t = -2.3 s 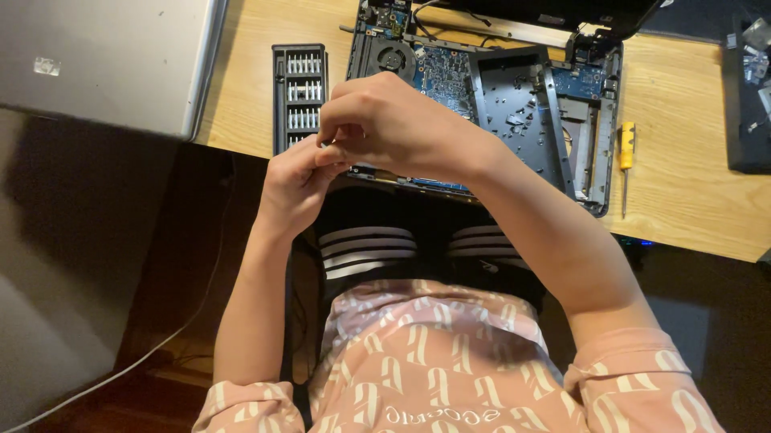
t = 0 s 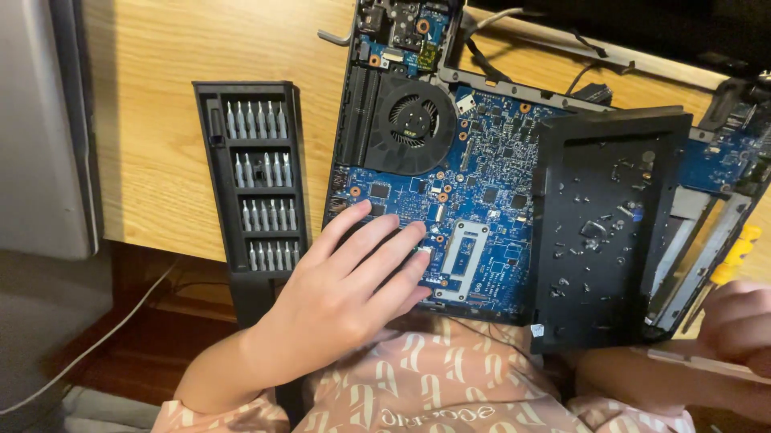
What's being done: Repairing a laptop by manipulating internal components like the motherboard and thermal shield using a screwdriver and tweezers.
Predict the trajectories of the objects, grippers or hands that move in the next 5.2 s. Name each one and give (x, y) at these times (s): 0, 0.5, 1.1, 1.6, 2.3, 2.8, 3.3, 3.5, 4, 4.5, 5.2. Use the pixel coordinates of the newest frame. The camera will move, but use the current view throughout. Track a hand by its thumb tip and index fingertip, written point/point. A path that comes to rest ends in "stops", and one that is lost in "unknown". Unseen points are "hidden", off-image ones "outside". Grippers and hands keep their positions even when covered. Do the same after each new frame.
silver precision screwdriver: hidden hidden (695, 336) (719, 335) (722, 353) (719, 348) (732, 361) outside outside outside outside
left hand: (421, 295)/(421, 254) (421, 300)/(421, 263) (414, 295)/(423, 262) (385, 277)/(407, 239) (395, 283)/(419, 244) (383, 351)/(410, 316) (376, 317)/(422, 272) (384, 310)/(427, 275) (546, 210)/(556, 199) (585, 153)/(584, 139) (674, 268)/(633, 280)

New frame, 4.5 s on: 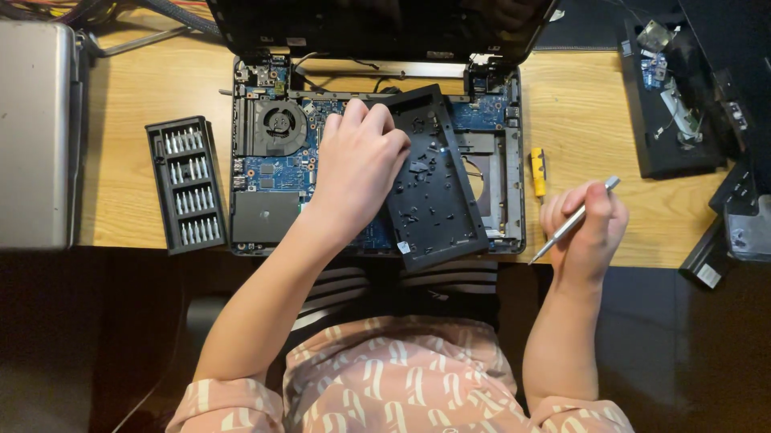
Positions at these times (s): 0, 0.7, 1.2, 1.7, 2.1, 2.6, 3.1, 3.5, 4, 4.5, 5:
silver precision screwdriver: (575, 219) (577, 220) (553, 236) (514, 251) (523, 258) (524, 252) (485, 232) (375, 202) (365, 202) (350, 201) (326, 210)
tiny black screw: hidden (417, 173) (425, 205) (431, 232) (440, 238) (442, 238) (404, 232) (332, 228) (327, 227) hidden hidden
left hand: (406, 154)/(401, 146) (410, 167)/(415, 192) (424, 222)/(429, 220) (423, 233)/(426, 230) (432, 240)/(431, 236) (431, 243)/(433, 235) (307, 228)/(319, 209) (305, 244)/(319, 228) (300, 242)/(318, 225) (300, 244)/(314, 226) (334, 230)/(324, 219)
right hand: (602, 185)/(574, 212) (608, 186)/(577, 210) (561, 232)/(545, 218) (512, 261)/(495, 238) (508, 261)/(506, 241) (512, 254)/(511, 240) (468, 229)/(469, 222) (354, 209)/(358, 204) (344, 215)/(352, 207) (322, 229)/(348, 209) (313, 238)/(314, 200)

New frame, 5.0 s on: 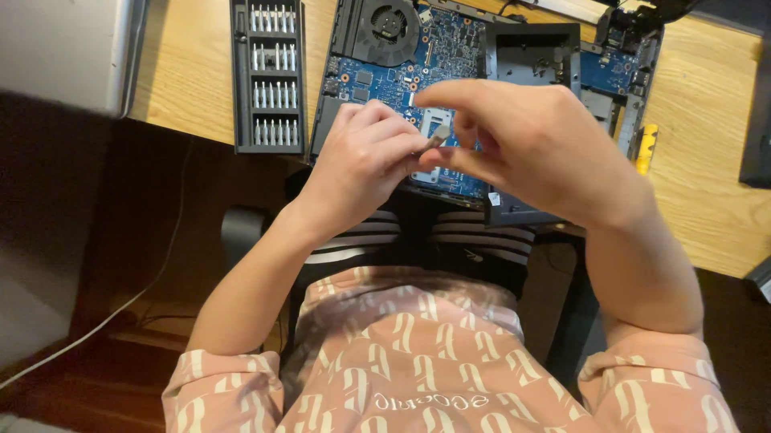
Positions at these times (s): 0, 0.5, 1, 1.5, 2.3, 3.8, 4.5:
silver precision screwdriver: (435, 140) (419, 129) (428, 151) hidden hidden (702, 134) (640, 166)
left hand: (424, 166)/(420, 150) (404, 152)/(404, 141) (380, 155)/(394, 145) (386, 152)/(393, 141) (386, 154)/(394, 141) (513, 81)/(510, 71) (544, 135)/(542, 132)
right hand: (427, 166)/(440, 122) (439, 160)/(451, 147) (431, 157)/(462, 143) (424, 159)/(448, 145) (435, 159)/(446, 164) (713, 142)/(709, 139) (651, 177)/(656, 165)

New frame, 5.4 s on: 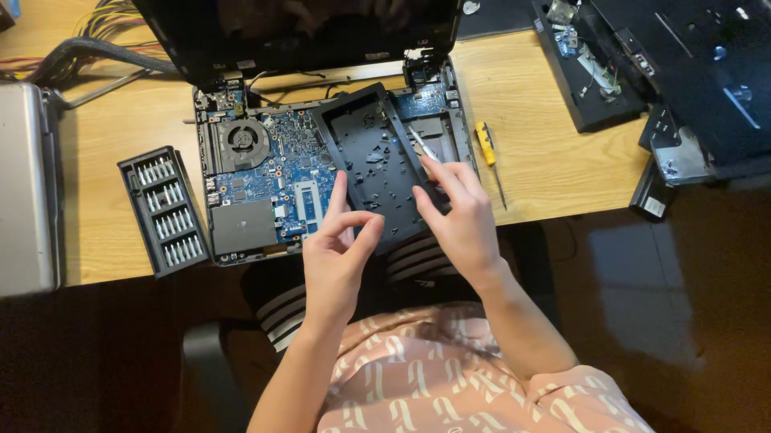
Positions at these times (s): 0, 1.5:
silver precision screwdriver: (430, 154) (591, 145)
black plastic screw tray: (377, 166) (523, 152)
left hand: (378, 227)/(379, 218) (542, 213)/(541, 204)
right hand: (421, 189)/(426, 157) (573, 174)/(587, 154)

